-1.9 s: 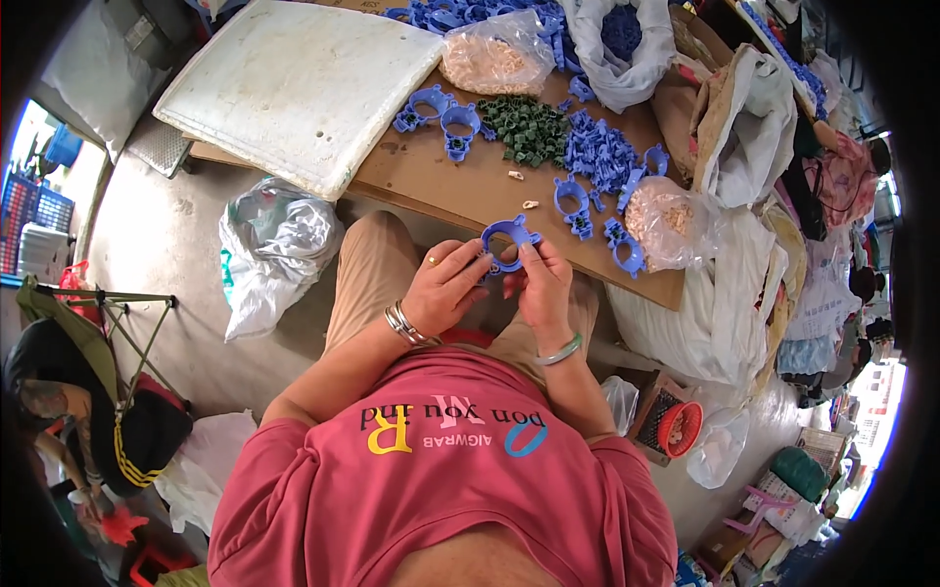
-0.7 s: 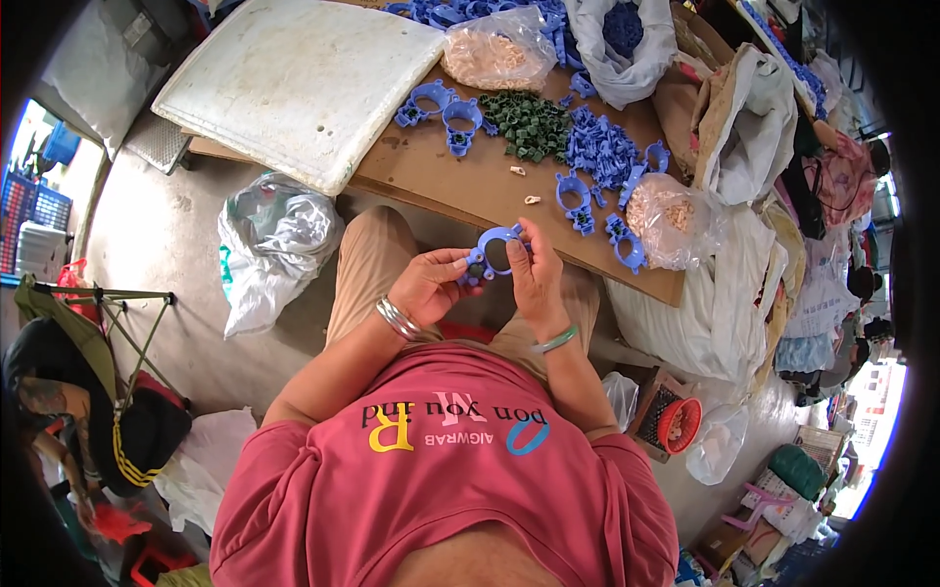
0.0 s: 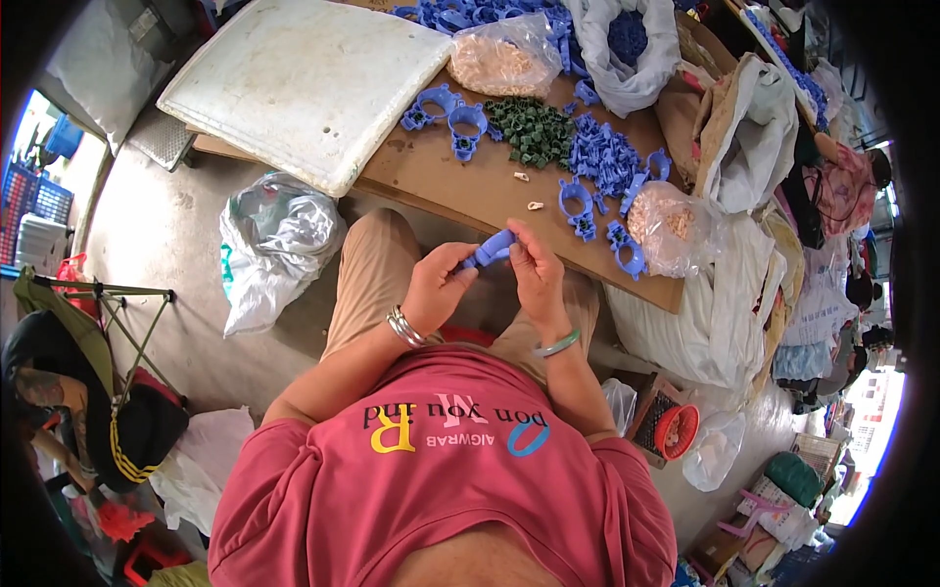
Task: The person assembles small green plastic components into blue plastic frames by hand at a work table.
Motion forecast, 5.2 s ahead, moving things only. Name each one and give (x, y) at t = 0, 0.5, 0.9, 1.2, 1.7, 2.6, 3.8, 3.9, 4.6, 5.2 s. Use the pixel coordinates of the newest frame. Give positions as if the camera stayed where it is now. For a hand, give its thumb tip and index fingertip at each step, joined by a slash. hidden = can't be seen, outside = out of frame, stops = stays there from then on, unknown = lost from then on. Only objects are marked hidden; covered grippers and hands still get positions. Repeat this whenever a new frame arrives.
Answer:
blue plastic ring frame: (489, 251) (503, 236) (498, 246) (488, 242) (493, 244) (489, 247) (493, 244) (492, 244) (485, 263) (484, 258)
left hand: (471, 273)/(477, 254) (474, 279)/(488, 254) (467, 267)/(475, 237) (471, 271)/(472, 238) (477, 277)/(476, 244) (467, 266)/(468, 246) (473, 284)/(482, 261) (472, 283)/(480, 261) (458, 265)/(478, 266) (457, 259)/(474, 258)
right hand: (512, 247)/(509, 227) (497, 271)/(510, 237) (503, 273)/(513, 245) (496, 269)/(503, 248) (490, 271)/(493, 261) (502, 266)/(516, 240) (509, 254)/(507, 237) (508, 254)/(506, 237) (507, 263)/(502, 237) (499, 272)/(498, 260)

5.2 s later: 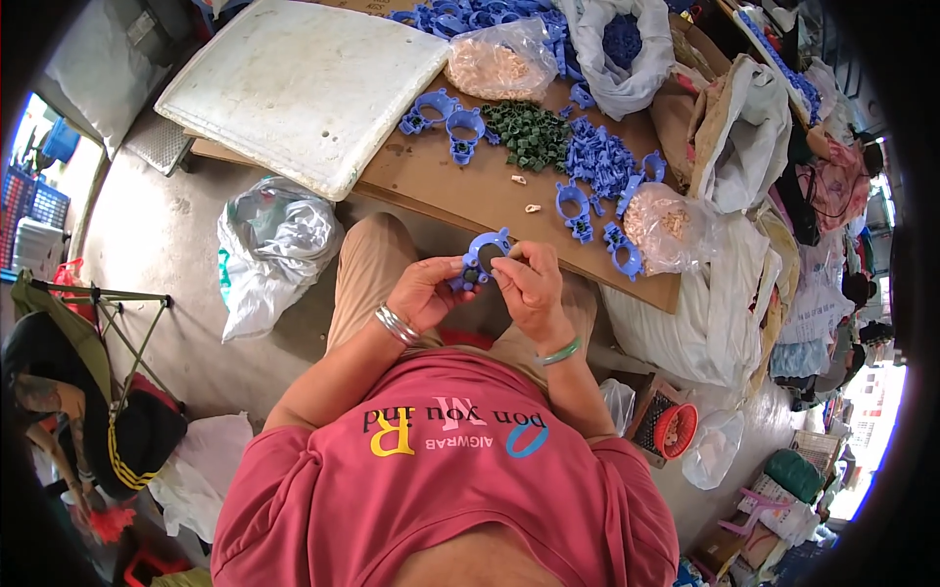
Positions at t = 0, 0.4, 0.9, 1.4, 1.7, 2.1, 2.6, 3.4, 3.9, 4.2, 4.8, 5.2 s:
blue plastic ring frame: (483, 260) (488, 254) (475, 251) (469, 245) (469, 245) (481, 246) (480, 253) (472, 262) (475, 276) (478, 276) (471, 270) (469, 267)
small blue plastic piece: hidden hidden hidden hidden hidden (569, 171) (499, 240) (482, 262) (482, 270) (484, 267) (471, 261) (469, 258)
left hand: (457, 261)/(473, 261) (461, 265)/(474, 259) (449, 257)/(464, 252) (440, 253)/(456, 249) (440, 252)/(458, 248) (452, 252)/(470, 249) (456, 258)/(471, 255) (455, 257)/(468, 257) (461, 261)/(469, 268) (463, 263)/(469, 270) (457, 261)/(465, 264) (453, 258)/(462, 261)
right hand: (499, 274)/(498, 261) (486, 279)/(484, 271) (585, 178)/(583, 177) (572, 152)/(571, 146) (576, 149)/(586, 142) (568, 175)/(574, 166) (504, 239)/(505, 232) (499, 264)/(494, 258) (496, 275)/(491, 270) (496, 274)/(492, 266) (490, 270)/(482, 266) (487, 264)/(478, 257)

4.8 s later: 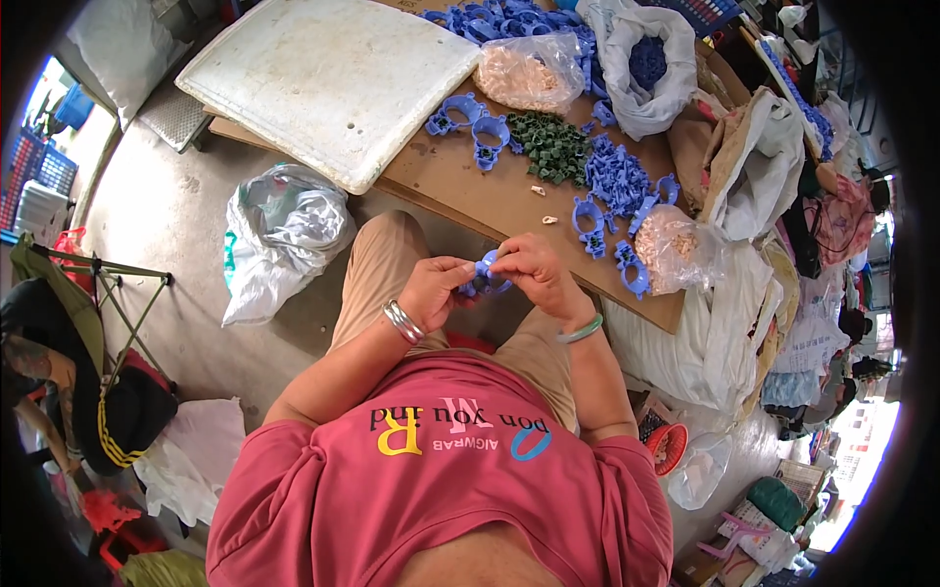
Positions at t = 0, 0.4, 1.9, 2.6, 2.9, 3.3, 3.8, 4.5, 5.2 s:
blue plastic ring frame: (485, 276) (483, 273) (486, 284) (477, 251) (479, 244) (487, 245) stops
left hand: (472, 265)/(478, 269) (468, 262)/(475, 266) (473, 284)/(476, 280) (448, 255)/(461, 253) (448, 251)/(459, 248) (457, 251)/(472, 247) (462, 253)/(471, 247) (462, 253)/(471, 240) unknown
right hand: (503, 278)/(497, 272) (502, 272)/(494, 263) (487, 302)/(474, 274) (598, 192)/(595, 183) (611, 188)/(608, 179) (521, 254)/(516, 242) (509, 261)/(503, 247) (504, 264)/(526, 218) (504, 267)/(504, 236)

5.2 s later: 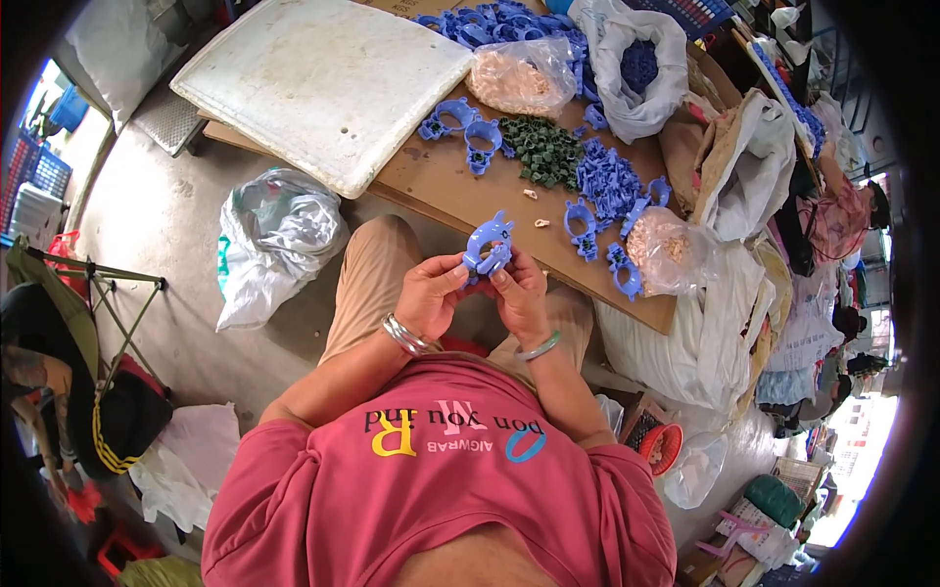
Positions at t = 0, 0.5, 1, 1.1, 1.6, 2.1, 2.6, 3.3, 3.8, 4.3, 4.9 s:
blue plastic ring frame: (486, 248) (449, 223) (343, 131) (346, 136) stops
blue plastic ring frame: (482, 144) (482, 144) (482, 144) (482, 144) (482, 144) (482, 144) (489, 144) (484, 243) (444, 247) (430, 235) (450, 242)
small peach plastic piece: (530, 194) (530, 194) (530, 194) (530, 194) (530, 194) (530, 194) (530, 194) (530, 194) (530, 194) (519, 213) (503, 238)
right hand: (497, 271)/(497, 240) (523, 255)/(511, 239) (534, 263)/(527, 251) (533, 262)/(527, 250) (521, 263)/(516, 249) (482, 180)/(491, 168) (478, 170)/(497, 157) (475, 296)/(497, 262) (564, 102)/(561, 92) (528, 191)/(528, 192) (511, 237)/(509, 233)

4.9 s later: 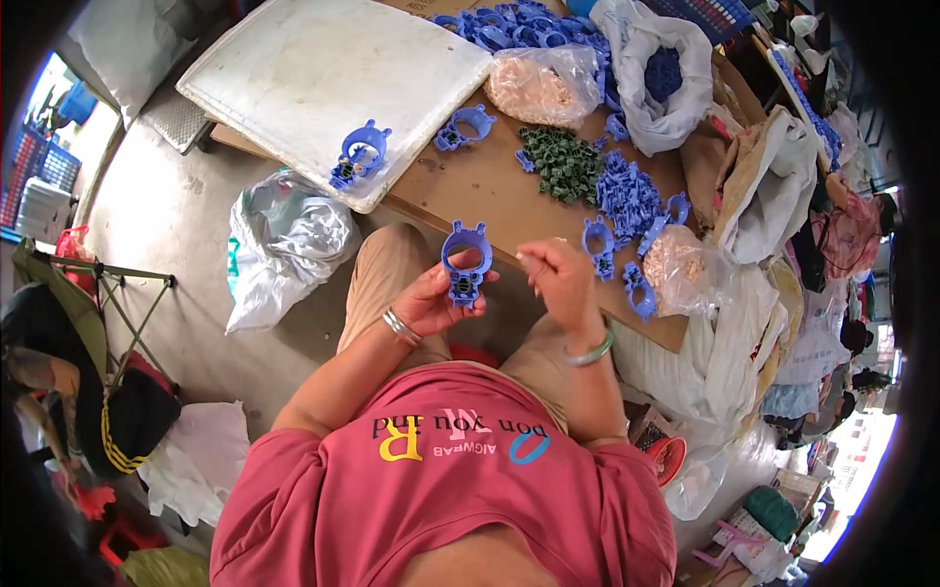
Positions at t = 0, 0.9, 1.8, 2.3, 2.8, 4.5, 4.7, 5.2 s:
blue plastic ring frame: (466, 263) (510, 298) (499, 293) (499, 292) (496, 292) stops
small peach plastic piece: (520, 257) hidden hidden hidden (491, 303) (501, 299) stops
left hand: (444, 273)/(479, 252) (484, 313)/(512, 285) (478, 306)/(505, 281) (478, 307)/(504, 282) (473, 304)/(500, 281) stops
right hand: (528, 257)/(526, 252) (501, 318)/(503, 311) (498, 316)/(496, 305) (503, 315)/(499, 308) (506, 314)/(506, 310) (507, 311)/(511, 310) (507, 305)/(511, 305) (503, 303)/(508, 302)

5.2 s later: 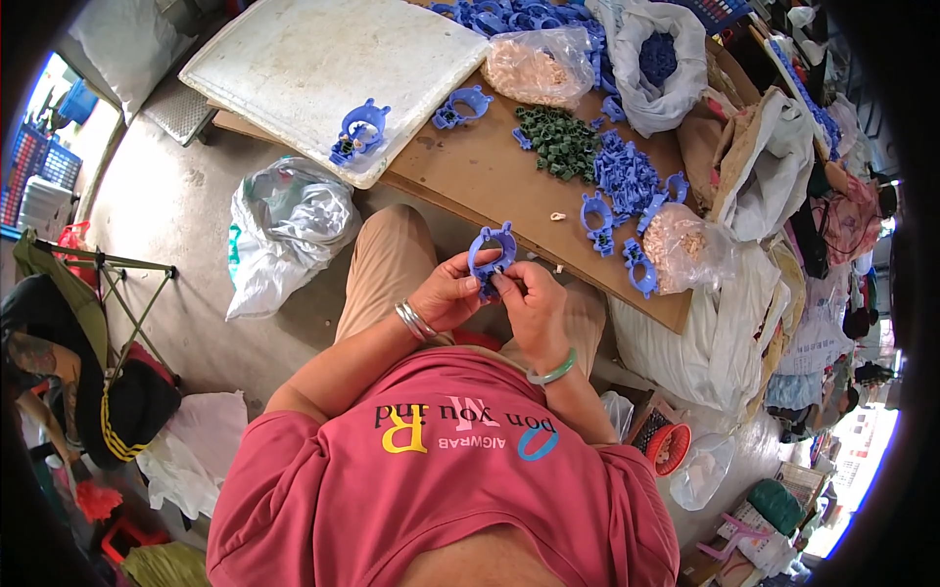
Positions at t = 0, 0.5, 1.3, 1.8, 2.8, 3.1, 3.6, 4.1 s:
left hand: (474, 282)/(495, 252) (477, 274)/(501, 257) (474, 269)/(503, 268) (473, 271)/(503, 266) (475, 269)/(498, 277) (476, 271)/(499, 282) (479, 270)/(505, 277) (478, 271)/(497, 281)
right hand: (503, 275)/(508, 275) (503, 274)/(516, 273) (677, 238)/(685, 240) (691, 245)/(695, 242) (502, 276)/(497, 267) (501, 281)/(494, 273) (519, 272)/(513, 264) (503, 281)/(499, 277)

